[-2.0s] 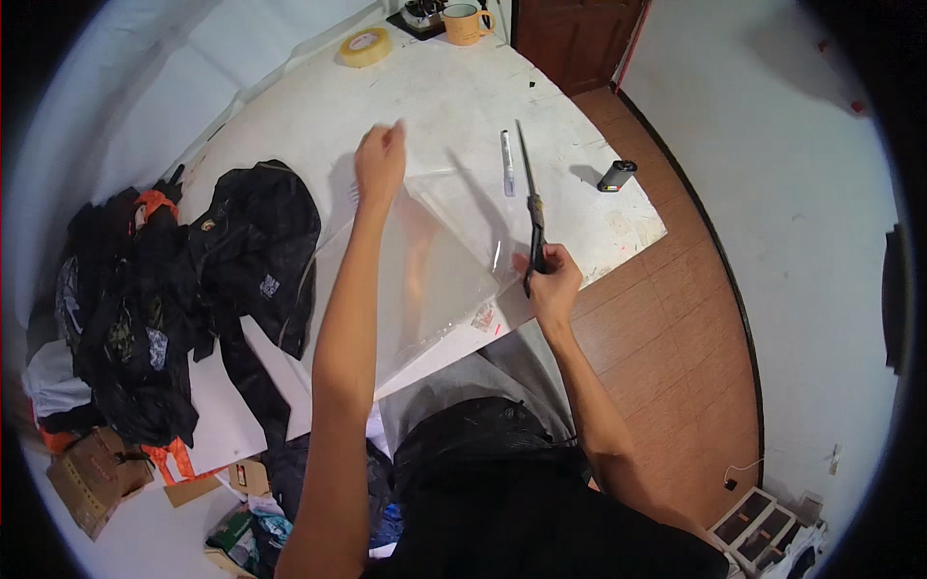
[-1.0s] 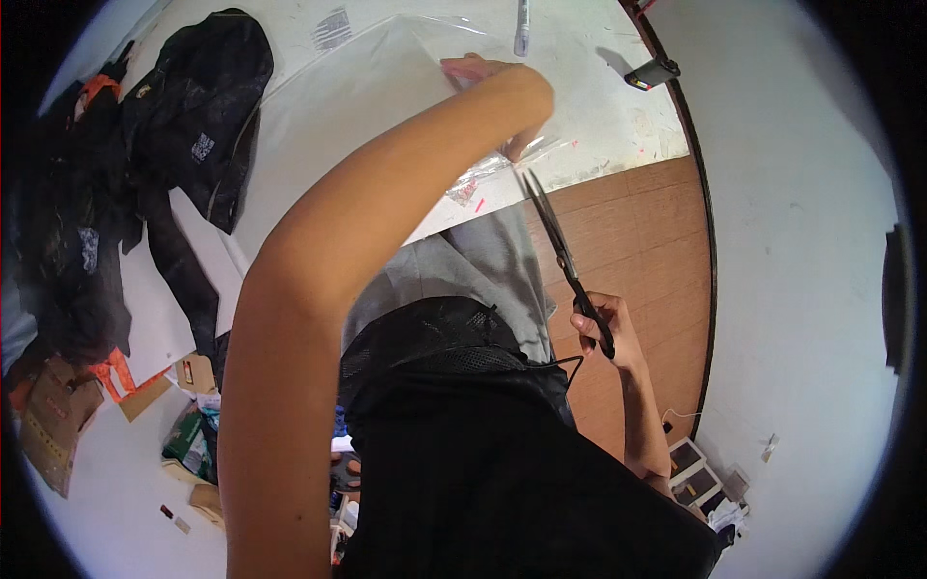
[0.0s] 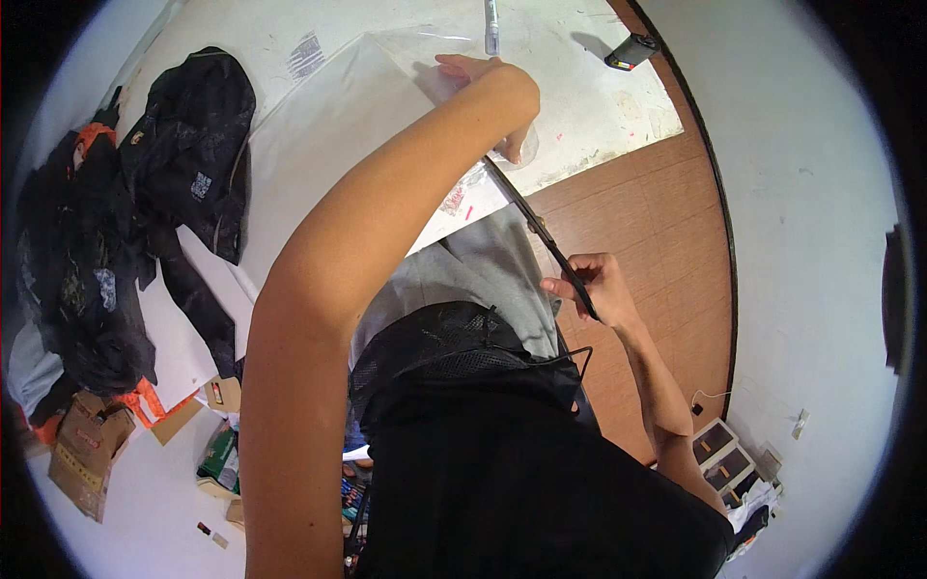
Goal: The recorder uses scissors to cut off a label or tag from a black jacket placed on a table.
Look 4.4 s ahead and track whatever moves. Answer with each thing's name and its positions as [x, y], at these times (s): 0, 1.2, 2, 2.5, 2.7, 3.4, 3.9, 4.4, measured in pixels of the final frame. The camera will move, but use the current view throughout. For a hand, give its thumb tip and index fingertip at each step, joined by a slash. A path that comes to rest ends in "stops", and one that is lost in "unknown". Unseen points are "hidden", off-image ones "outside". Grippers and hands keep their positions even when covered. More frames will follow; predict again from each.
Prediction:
large black-handled scissors: [542, 232] [506, 180] [496, 159] [482, 144] [475, 135] [455, 118] [450, 106] [443, 104]
stack of clear plastic bags: [362, 138] [324, 178] [324, 178] [324, 178] [324, 178] [324, 178] [324, 178] [354, 161]
left hand: [507, 165]/[493, 61] [507, 142]/[501, 67] [512, 137]/[507, 66] [498, 139]/[508, 71] [505, 134]/[504, 67] [397, 115]/[371, 79] [385, 107]/[374, 77] [395, 53]/[406, 44]
right hand: [542, 283]/[575, 296] [529, 247]/[561, 263] [520, 226]/[537, 234] [516, 199]/[521, 205] [517, 187]/[509, 190] [463, 165]/[497, 185] [457, 155]/[498, 169] [450, 153]/[490, 170]

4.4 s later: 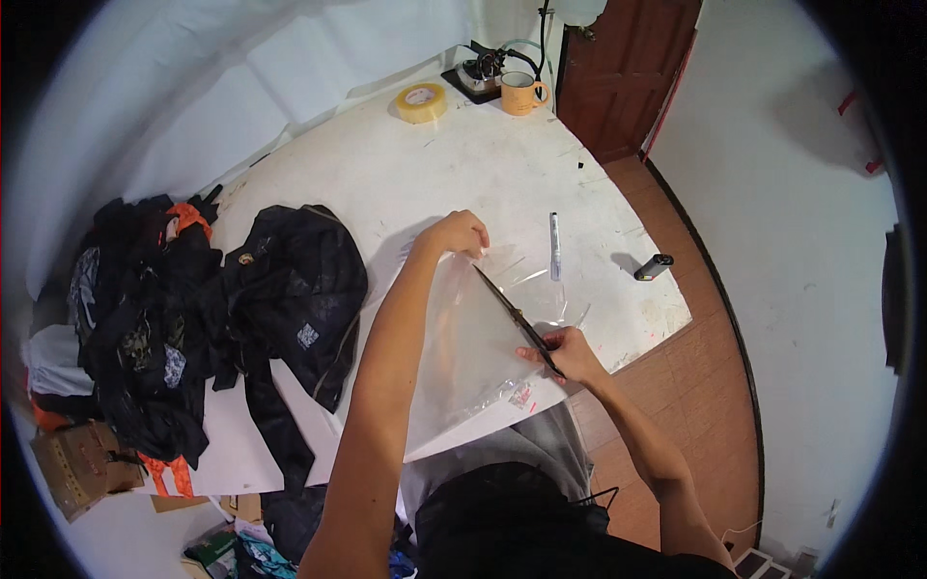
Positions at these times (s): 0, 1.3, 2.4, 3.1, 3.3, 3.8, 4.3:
large black-handled scissors: [519, 317] [495, 289] [503, 274] [496, 254] [496, 254] [496, 254] [497, 277]
stack of clear plastic bags: [442, 347] [439, 336] [437, 345] [418, 363] [411, 364] [402, 376] [401, 374]
left hand: [475, 257]/[482, 249] [474, 250]/[476, 246] [369, 379]/[367, 375] [442, 452]/[428, 437] [414, 456]/[380, 434] [407, 441]/[401, 423] [433, 406]/[392, 381]
right hand: [520, 353]/[545, 365] [493, 321]/[524, 335] [506, 300]/[522, 306] [498, 316]/[516, 306] [487, 325]/[494, 317] [485, 307]/[490, 295] [511, 300]/[506, 272]

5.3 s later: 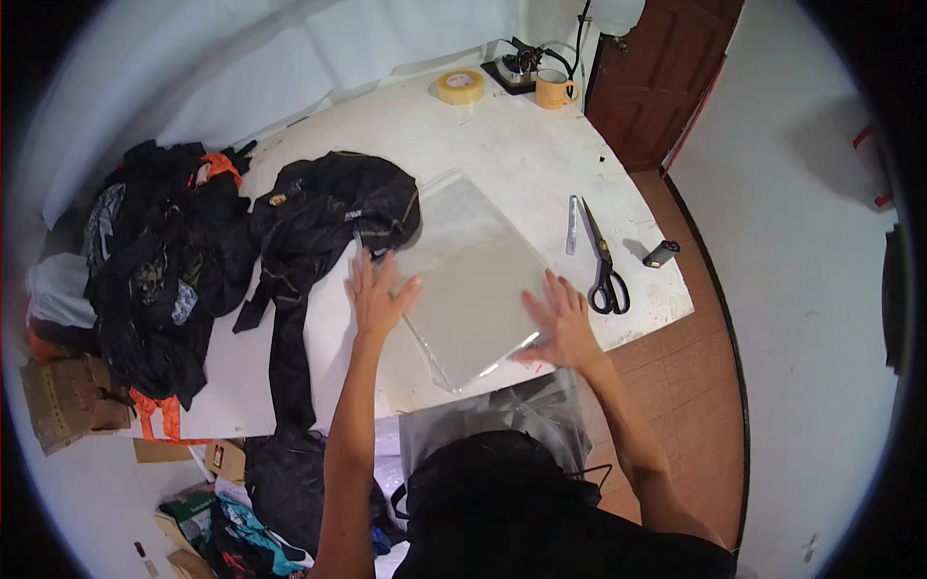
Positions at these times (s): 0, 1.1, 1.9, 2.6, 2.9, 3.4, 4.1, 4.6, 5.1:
stack of clear plastic bags: [463, 282] [480, 204] stops
single clear plastic bag: hidden hidden [481, 202] [480, 218] [479, 273] [487, 353] [479, 226] [469, 221] [464, 215]
left hand: [418, 290]/[385, 253] [376, 297]/[366, 284] [469, 274]/[472, 263] [458, 300]/[465, 289] [457, 352]/[464, 337] [412, 402]/[428, 387] [472, 203]/[453, 171] [437, 305]/[411, 277] [409, 293]/[398, 276]
right hand: [522, 338]/[532, 291] [496, 254]/[492, 244] [522, 256]/[519, 248] [518, 265]/[515, 259] [522, 278]/[518, 267] [557, 352]/[545, 313] [529, 270]/[530, 250] [509, 282]/[508, 265] [497, 293]/[491, 280]

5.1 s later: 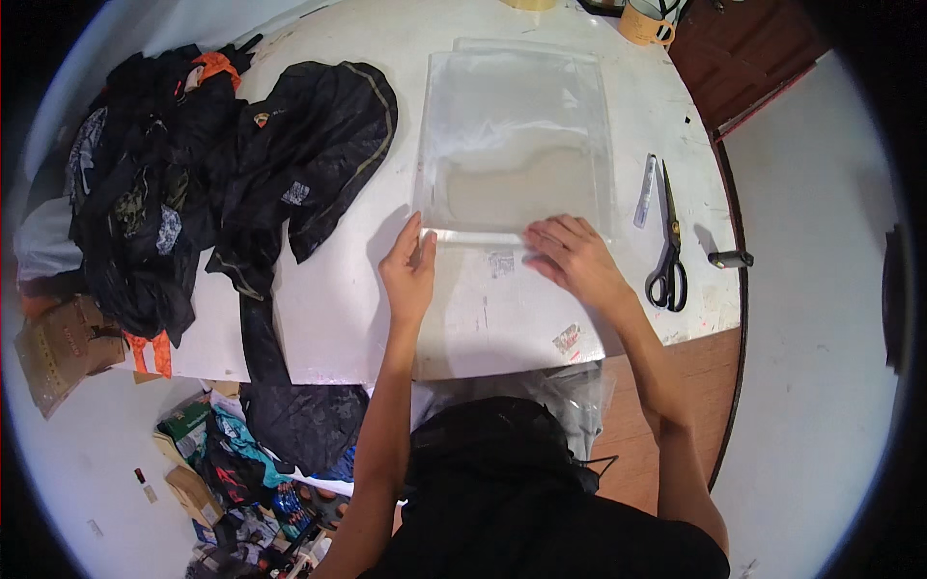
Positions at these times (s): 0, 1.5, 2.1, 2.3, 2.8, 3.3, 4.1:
left hand: [430, 237]/[417, 213] [428, 229]/[425, 216] [429, 230]/[427, 217] [429, 230]/[426, 216] [430, 232]/[429, 219] [432, 230]/[431, 217] [448, 177]/[441, 161]
right hand: [539, 256]/[535, 240] [548, 177]/[542, 171] [542, 202]/[538, 192] [541, 214]/[535, 196] [534, 223]/[526, 203] [532, 189]/[536, 164] [538, 228]/[531, 199]

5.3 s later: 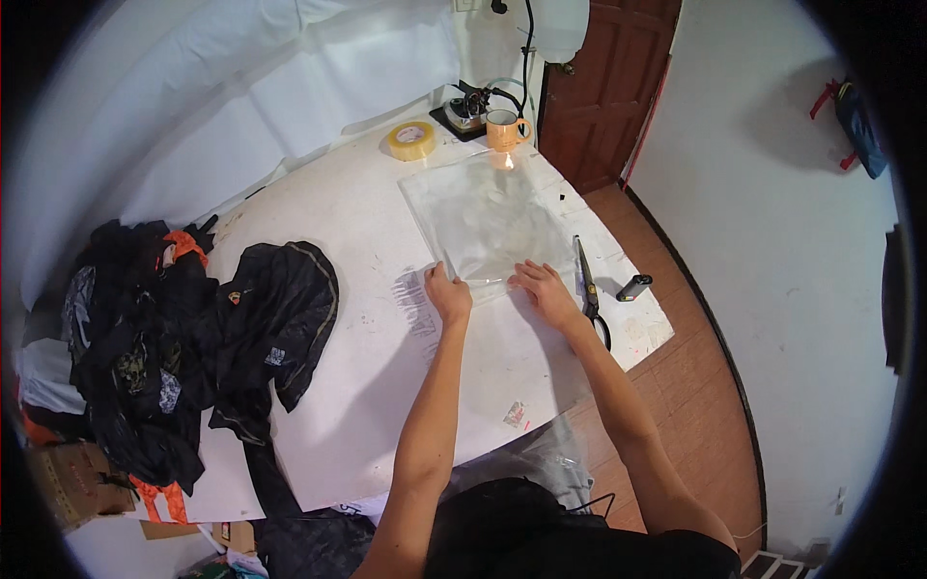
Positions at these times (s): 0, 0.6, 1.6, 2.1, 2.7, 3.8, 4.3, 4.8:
stack of clear plastic bags: [485, 227] [474, 227] [498, 230] [497, 222] [509, 223] stops
black jacket with yellow stitching: [275, 321] [275, 321] [275, 321] [275, 321] [275, 321] [325, 386] stops
left hand: [454, 281]/[440, 263] [451, 282]/[445, 284] [456, 286]/[454, 275] [475, 278]/[468, 276] [332, 416]/[297, 416] [442, 413]/[444, 406] [424, 416]/[433, 410] [422, 411]/[428, 407]
right hand: [534, 293]/[514, 281] [528, 223]/[540, 202] [559, 238]/[565, 230] [516, 244]/[515, 221] [327, 388]/[304, 372] [466, 398]/[458, 387] [516, 410]/[503, 409] [593, 341]/[600, 333]

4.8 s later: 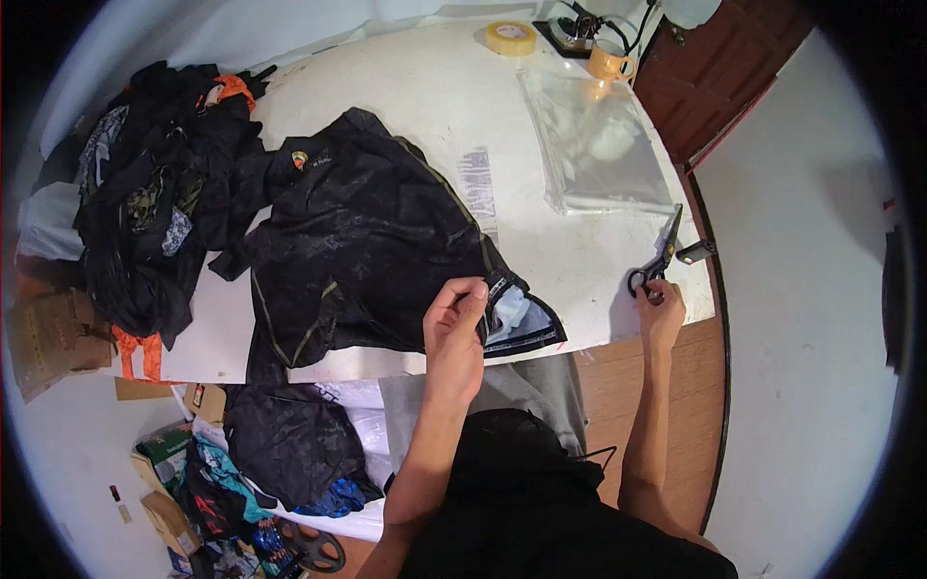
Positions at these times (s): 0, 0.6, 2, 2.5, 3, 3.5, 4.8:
large black-handled scissors: [662, 259] [650, 308] [616, 337] [621, 339] [624, 337] [619, 338] [633, 323]
black jacket with yellow stitching: [369, 243] [359, 245] [356, 253] [356, 259] [357, 260] [359, 263] [362, 266]
left hand: [479, 289]/[485, 286] [464, 291]/[471, 285] [459, 330]/[442, 296] [458, 333]/[441, 296] [451, 333]/[436, 296] [451, 327]/[445, 295] [459, 333]/[456, 293]
right hand: [643, 292]/[651, 286] [642, 333]/[640, 333] [625, 359]/[655, 357] [645, 357]/[661, 350] [630, 357]/[663, 354] [632, 352]/[657, 346] [624, 346]/[656, 344]

